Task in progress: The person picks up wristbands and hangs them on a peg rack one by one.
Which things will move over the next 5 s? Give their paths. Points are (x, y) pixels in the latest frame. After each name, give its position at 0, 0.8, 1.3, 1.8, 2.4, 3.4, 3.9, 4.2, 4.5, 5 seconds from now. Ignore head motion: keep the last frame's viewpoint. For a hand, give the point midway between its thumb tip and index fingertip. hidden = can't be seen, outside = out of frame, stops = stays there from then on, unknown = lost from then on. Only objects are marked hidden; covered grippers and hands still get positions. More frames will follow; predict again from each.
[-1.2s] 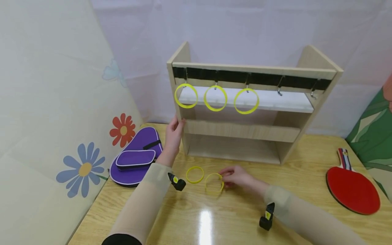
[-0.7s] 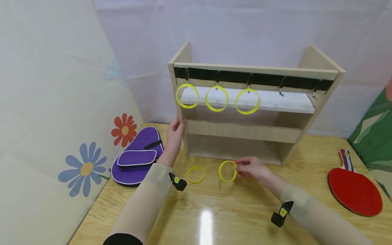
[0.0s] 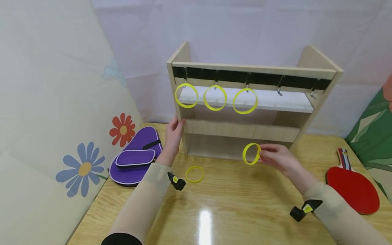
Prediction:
yellow wristband: (252, 154) (271, 138) (283, 121) (286, 110) (282, 99) (278, 103) stops
right hand: (245, 150) (267, 137) (276, 124) (279, 115) (273, 108) (269, 111) (264, 122) (253, 133) (242, 141) (227, 147)

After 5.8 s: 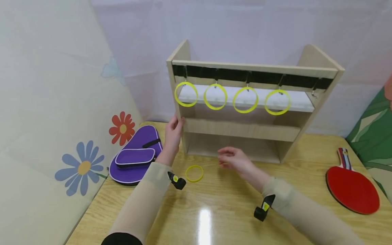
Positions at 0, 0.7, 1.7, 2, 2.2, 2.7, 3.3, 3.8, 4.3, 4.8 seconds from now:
yellow wristband: (195, 174) (195, 174) (195, 174) (195, 174) (195, 173) (196, 173) (198, 177) (203, 178) (208, 170) (217, 161)
right hand: (205, 155) (195, 161) (191, 170) (191, 171) (190, 171) (190, 170) (193, 171) (198, 172) (204, 165) (213, 158)

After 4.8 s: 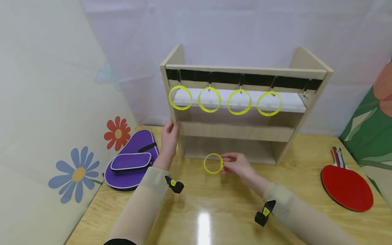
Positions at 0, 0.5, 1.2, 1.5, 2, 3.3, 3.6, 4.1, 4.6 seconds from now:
yellow wristband: (213, 163) (226, 160) (242, 152) (257, 144) (275, 132) (312, 103) (311, 103) (304, 105) (300, 106)
right hand: (209, 160) (221, 158) (238, 150) (251, 143) (269, 132) (305, 104) (304, 106) (297, 110) (293, 114)

